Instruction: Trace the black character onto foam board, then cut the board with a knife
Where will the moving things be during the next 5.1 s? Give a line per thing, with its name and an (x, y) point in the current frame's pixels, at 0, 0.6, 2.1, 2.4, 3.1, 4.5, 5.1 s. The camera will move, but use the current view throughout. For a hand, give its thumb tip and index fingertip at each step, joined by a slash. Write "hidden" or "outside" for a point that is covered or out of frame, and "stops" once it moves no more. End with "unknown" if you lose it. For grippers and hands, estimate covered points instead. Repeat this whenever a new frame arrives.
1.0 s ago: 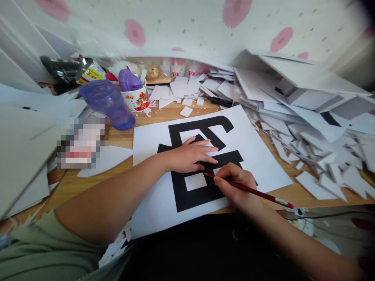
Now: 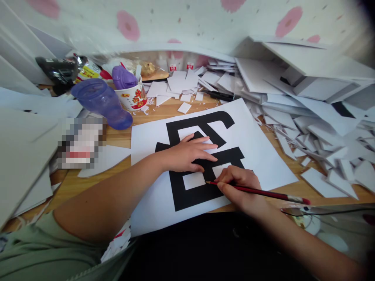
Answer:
red pencil: (258, 192) (255, 189) (231, 203) (239, 202) (248, 198) (233, 203) (236, 206)
right hand: (221, 183)/(226, 190) (216, 176)/(221, 183) (202, 185)/(203, 192) (208, 183)/(209, 189) (215, 179)/(217, 186) (199, 190)/(203, 198) (201, 195)/(207, 203)

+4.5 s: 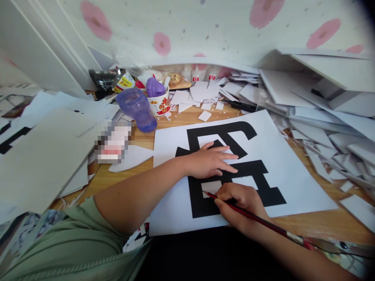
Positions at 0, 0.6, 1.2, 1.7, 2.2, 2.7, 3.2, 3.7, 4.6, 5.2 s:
red pencil: (258, 219) (262, 223) (264, 234) (266, 237) (281, 239) (291, 234) (324, 213) (337, 201) (331, 203) (334, 206)
left hand: (219, 172)/(236, 173) (219, 173)/(235, 174) (220, 173)/(236, 173) (220, 173)/(236, 173) (220, 173)/(237, 173) (219, 172)/(236, 173) (222, 175)/(237, 173) (222, 177)/(238, 173) (220, 171)/(263, 187) (257, 199)/(274, 188)
right hand: (219, 199)/(224, 209) (221, 205)/(228, 214) (223, 210)/(230, 219) (225, 211)/(230, 221) (235, 208)/(239, 219) (243, 205)/(248, 216) (270, 190)/(268, 187) (279, 180)/(278, 181) (278, 180)/(277, 184) (282, 182)/(281, 186)

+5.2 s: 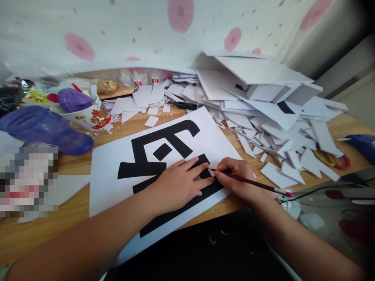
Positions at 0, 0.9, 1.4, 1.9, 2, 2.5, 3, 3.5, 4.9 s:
red pencil: (250, 182) (261, 185) (263, 182) (263, 179) (264, 178) (262, 178) (266, 182) (268, 183) (272, 225)
right hand: (218, 173)/(218, 177) (223, 179)/(224, 183) (224, 177)/(226, 181) (225, 175)/(227, 181) (226, 174)/(228, 180) (227, 174)/(229, 179) (229, 175)/(230, 179) (230, 177)/(231, 181) (225, 201)/(229, 202)

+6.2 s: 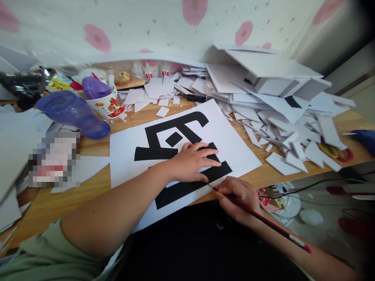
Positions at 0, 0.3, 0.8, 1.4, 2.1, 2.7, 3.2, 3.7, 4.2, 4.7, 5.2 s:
red pencil: (259, 217) (266, 213) (273, 208) (274, 200) (276, 194) (284, 189) (282, 216) (207, 251) (200, 256) (207, 250) (214, 246)
left hand: (208, 180)/(220, 167) (207, 179)/(220, 170) (207, 179)/(221, 175) stops
right hand: (220, 191)/(222, 199) (225, 188)/(227, 195) (232, 184)/(232, 190) (234, 181)/(236, 187) (237, 179)/(239, 184) (242, 174)/(245, 179) (231, 188)/(233, 190) (174, 222)/(180, 237) (167, 223)/(177, 238) (176, 218)/(184, 233) (184, 214)/(192, 230)

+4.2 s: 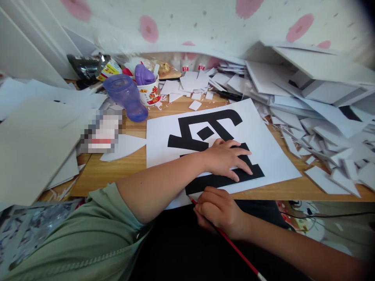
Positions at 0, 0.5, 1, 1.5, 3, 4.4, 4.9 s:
red pencil: (233, 245) (241, 241) (249, 239) (258, 240) (285, 252) (283, 237) (290, 232)
right hand: (199, 207)/(207, 223) (208, 204)/(215, 221) (215, 203)/(224, 219) (219, 205)/(227, 217) (228, 203)/(229, 211) (239, 199)/(245, 209) (242, 196)/(246, 204)

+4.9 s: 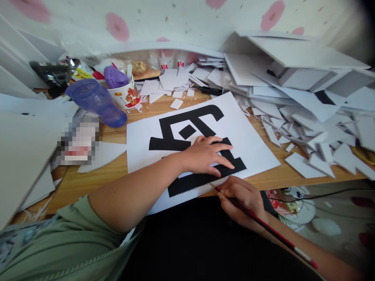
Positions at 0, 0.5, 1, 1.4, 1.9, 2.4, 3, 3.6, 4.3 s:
red pencil: (264, 224) (266, 221) (235, 196) (206, 186) (203, 175) (193, 164) (194, 170) (195, 174) (195, 184)
left hand: (220, 175)/(232, 169) (219, 175)/(231, 169) (220, 159)/(234, 157) (216, 147)/(229, 139) (159, 172)/(179, 147) (160, 172)/(178, 148) (161, 158)/(176, 149) (163, 162)/(177, 149) (163, 165)/(177, 149)
right hand: (222, 193)/(225, 201) (223, 193)/(226, 199) (198, 191)/(203, 192) (176, 184)/(180, 187) (173, 178)/(177, 179) (168, 162)/(170, 165) (171, 164)/(170, 169) (170, 168)/(172, 173) (171, 174)/(171, 180)

